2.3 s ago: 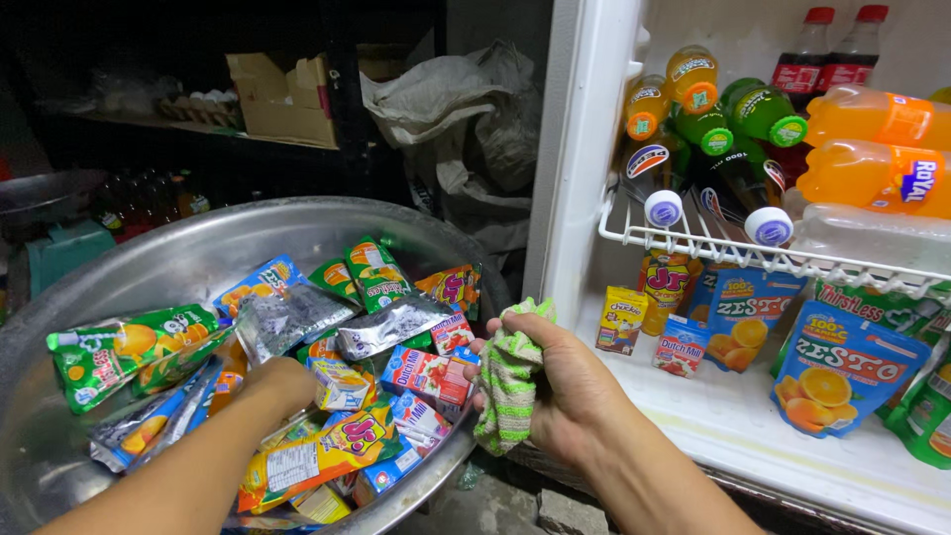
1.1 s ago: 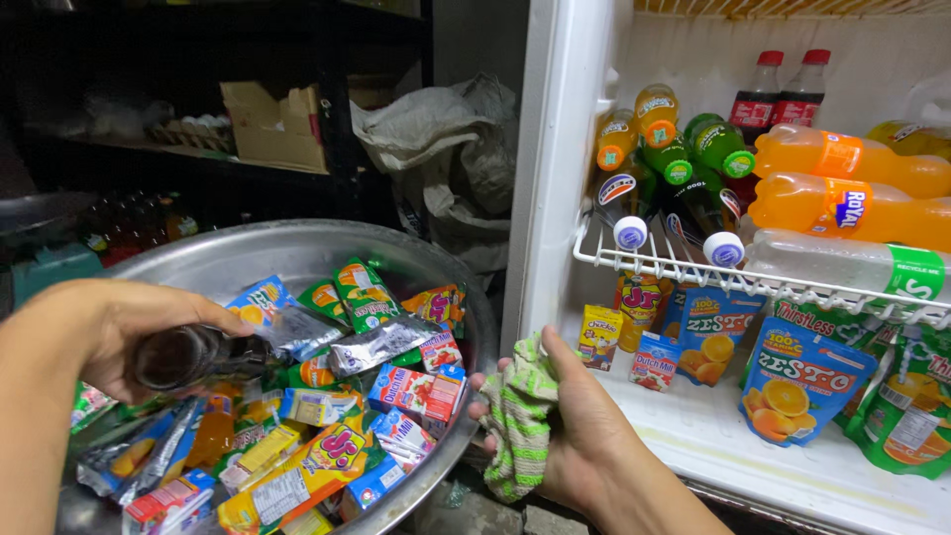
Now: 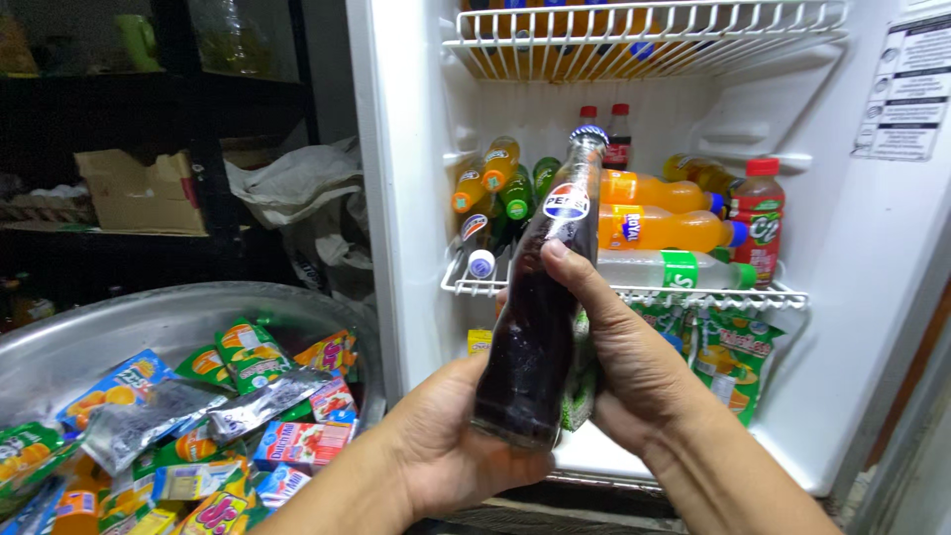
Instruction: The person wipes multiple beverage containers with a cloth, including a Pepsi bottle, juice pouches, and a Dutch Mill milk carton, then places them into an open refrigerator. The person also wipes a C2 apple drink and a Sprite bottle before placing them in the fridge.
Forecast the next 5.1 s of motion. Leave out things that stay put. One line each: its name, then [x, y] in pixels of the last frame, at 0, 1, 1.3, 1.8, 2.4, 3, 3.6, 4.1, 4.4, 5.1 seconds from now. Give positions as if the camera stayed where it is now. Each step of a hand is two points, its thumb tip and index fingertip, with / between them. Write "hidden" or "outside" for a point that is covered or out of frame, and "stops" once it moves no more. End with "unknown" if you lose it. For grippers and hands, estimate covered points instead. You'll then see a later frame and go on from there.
green striped cloth: [581, 379] [462, 215] [413, 193] [443, 256] [506, 336] [477, 298] [370, 329] [369, 253] [368, 245] [470, 278]
glass Pepsi bottle: [542, 297] [528, 345] [541, 269] [608, 384] [562, 410] [502, 321] [502, 351] [475, 393] [488, 368] [528, 312]
left hand: [515, 342]/[547, 361] [492, 190]/[505, 203] [446, 169]/[453, 173] [477, 227]/[482, 221] [547, 271]/[545, 287] [502, 241]/[509, 261] [421, 248]/[429, 271] [423, 208]/[427, 245] [359, 179]/[377, 194] [487, 212]/[509, 239]
right hand: [561, 254]/[529, 268] [560, 251]/[485, 319] [663, 295]/[592, 309] [662, 275]/[627, 307] [548, 279]/[519, 341] [525, 276]/[510, 359] [526, 317]/[564, 411] [517, 341]/[485, 471] [516, 314]/[483, 412] [512, 321]/[488, 345]

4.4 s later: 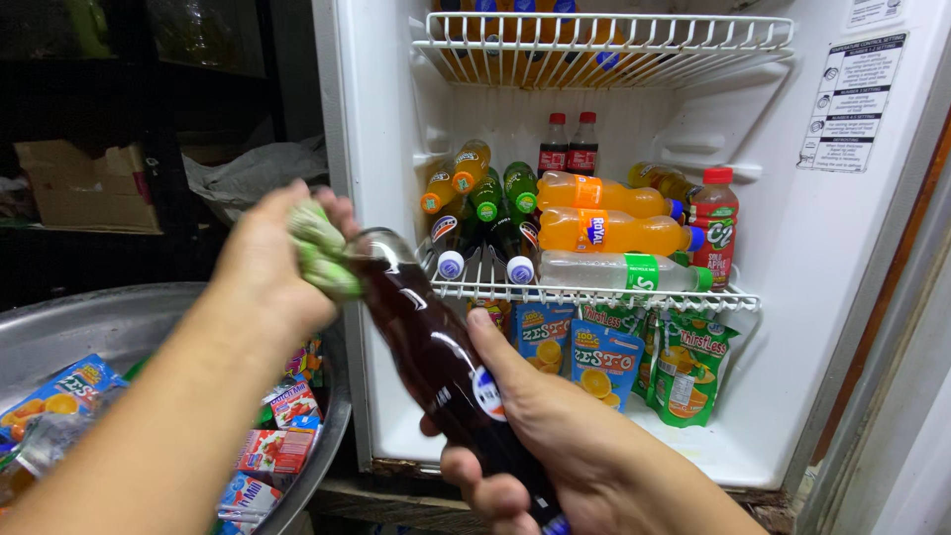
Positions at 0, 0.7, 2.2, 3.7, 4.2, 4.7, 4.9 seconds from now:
green striped cloth: [322, 250] [429, 286] [402, 259] [454, 325] [331, 294] [350, 342] [425, 360]
glass Pepsi bottle: [446, 379] [487, 322] [459, 354] [488, 355] [467, 390] [491, 285] [541, 217]
left hand: [313, 180]/[333, 197] [447, 219]/[470, 246] [435, 231]/[441, 235] [472, 213]/[483, 240] [397, 214]/[406, 261] [415, 256]/[427, 291] [452, 263]/[487, 286]
right hand: [476, 324]/[440, 426] [471, 330]/[446, 357] [487, 285]/[455, 385] [479, 264]/[469, 382] [416, 415]/[465, 449] [530, 292]/[619, 218] [550, 242]/[523, 251]

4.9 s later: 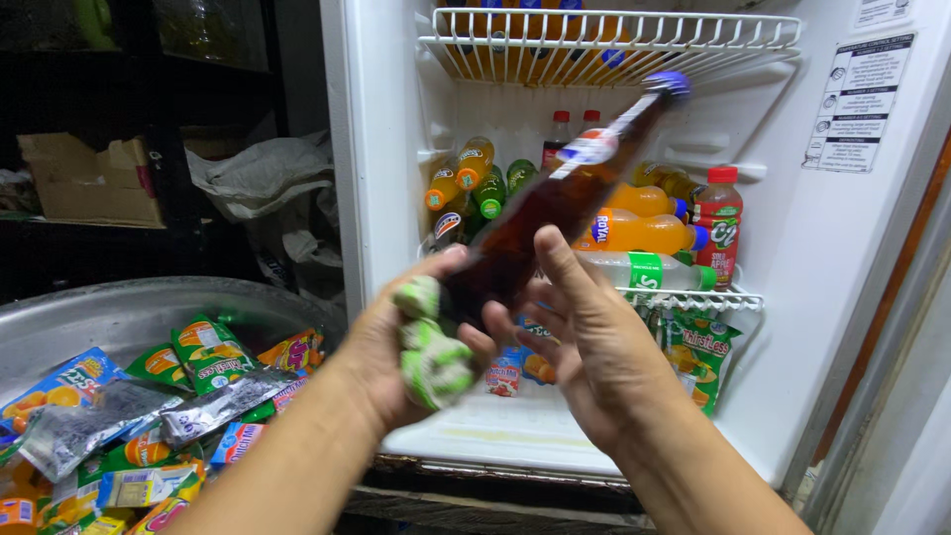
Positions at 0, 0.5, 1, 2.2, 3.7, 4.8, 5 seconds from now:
green striped cloth: [431, 349] [390, 242] [432, 256] [402, 259] [486, 224] [359, 221] [384, 248]
glass Pepsi bottle: [547, 208] [520, 351] [458, 364] [503, 377] [537, 353] [514, 268] [527, 239]
left hand: [458, 253]/[492, 276] [376, 150]/[417, 192] [442, 217]/[473, 234] [394, 159]/[412, 191] [458, 148]/[495, 177] [358, 160]/[380, 166] [376, 197]/[400, 196]
right hand: [556, 232]/[529, 242] [508, 420]/[531, 399] [454, 482]/[462, 428] [449, 440]/[489, 429] [537, 239]/[482, 338] [651, 236]/[554, 240] [637, 202]/[599, 203]

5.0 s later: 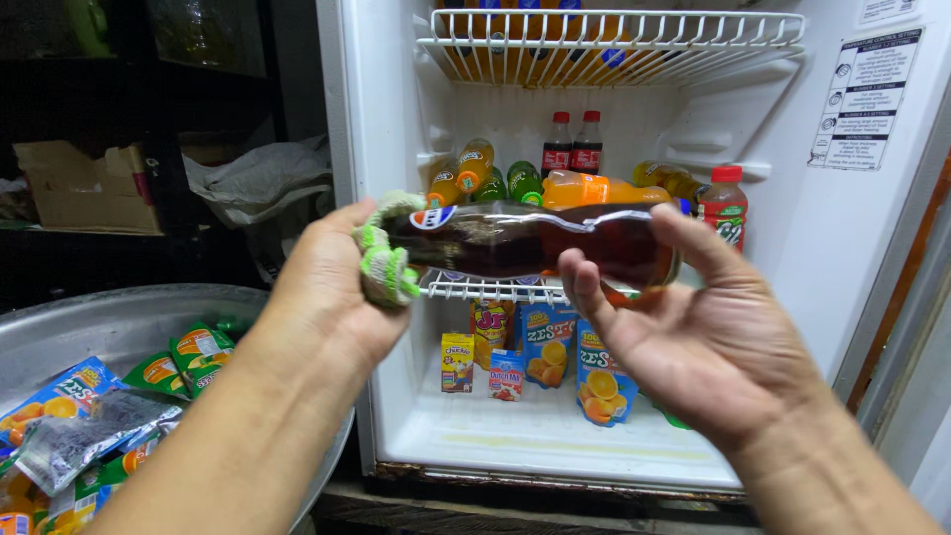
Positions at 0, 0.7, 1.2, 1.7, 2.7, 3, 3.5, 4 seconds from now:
green striped cloth: [386, 253] [490, 315] [459, 288] [512, 319] [452, 305] [637, 333] [496, 274] [362, 368]
glass Pepsi bottle: [535, 242] [598, 383] [578, 389] [575, 387] [623, 340] [587, 421] [568, 412] [487, 409]
left hand: [378, 200]/[403, 199] [577, 180]/[565, 235] [450, 185]/[491, 221] [488, 196]/[525, 251] [453, 227]/[470, 251] [668, 299]/[611, 287] [513, 237]/[456, 192] [462, 291]/[477, 295]
right hand: [654, 203]/[610, 204] [534, 394]/[529, 372] [522, 285]/[501, 340] [578, 204]/[525, 244] [638, 225]/[569, 272] [606, 297]/[559, 318] [533, 276]/[491, 356] [449, 453]/[470, 388]

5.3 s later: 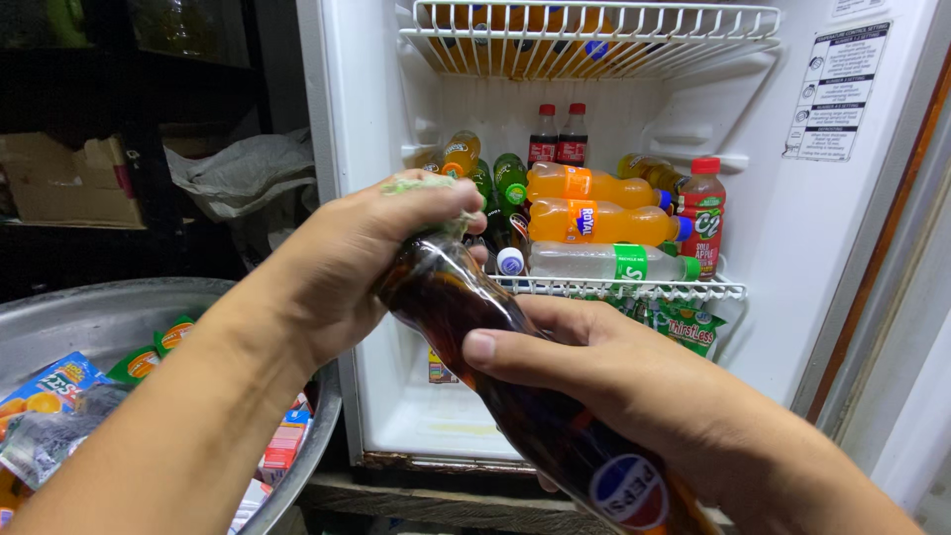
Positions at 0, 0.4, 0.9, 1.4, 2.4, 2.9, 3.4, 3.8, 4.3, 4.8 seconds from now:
green striped cloth: [423, 193] [402, 183] [398, 176] [407, 208] [600, 333] [534, 208] [298, 216] [197, 181] [180, 425] [208, 419]
glass Pepsi bottle: [535, 394] [516, 393] [520, 384] [515, 404] [624, 198] [563, 128] [552, 142] [551, 138] [549, 159] [549, 159]
blue Zest-O juice pouch with silver back: [215, 394] [215, 394] [215, 394] [215, 394] [215, 394] [215, 394] [215, 394] [215, 394] [215, 394] [220, 364]
left hand: [449, 187]/[456, 203] [460, 177]/[443, 217] [459, 141]/[462, 195] [428, 119]/[451, 165] [651, 240]/[629, 311] [589, 123]/[578, 180] [322, 142]/[332, 183] [182, 106]/[216, 147] [206, 389]/[178, 373] [214, 380]/[188, 387]
right hand: [468, 325]/[471, 358] [470, 324]/[478, 381] [461, 315]/[465, 343] [491, 332]/[460, 370] [627, 122]/[597, 157] [545, 99]/[538, 124] [527, 147]/[542, 150] [519, 184]/[535, 184] [524, 127]/[545, 134] [472, 260]/[456, 282]

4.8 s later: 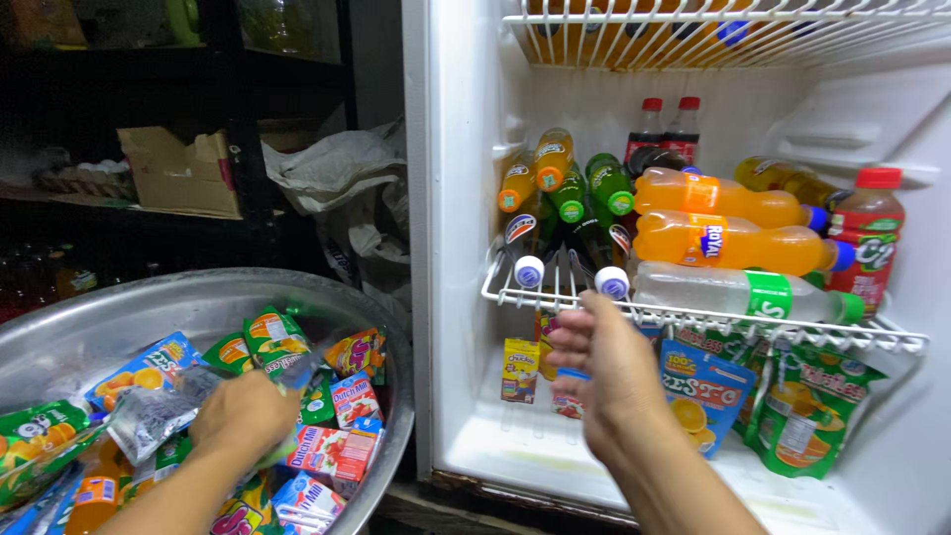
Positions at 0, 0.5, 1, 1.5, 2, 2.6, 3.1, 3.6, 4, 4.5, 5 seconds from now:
green striped cloth: [282, 438] [234, 395] outside [826, 423] [764, 344] [889, 478] [799, 393] outside outside [642, 375] [708, 446]
blue Zest-O juice pouch with silver back: [297, 379] hidden outside outside outside outside [805, 518] [796, 438] [787, 440] [770, 531] outside
left hand: [290, 398]/[265, 400] [310, 366]/[289, 390] outside [768, 460]/[780, 407] [729, 371]/[746, 358] [883, 512]/[898, 493] [781, 421]/[800, 398] outside outside [688, 341]/[658, 319] [721, 395]/[703, 374]
right hand: [591, 296]/[566, 321] [509, 356]/[494, 386] [643, 406]/[557, 409] [788, 372]/[695, 374] [831, 352]/[685, 391] [837, 347]/[742, 388] [844, 372]/[733, 369] [821, 367]/[729, 341] [864, 356]/[720, 328] [767, 368]/[667, 369] [772, 345]/[630, 380]

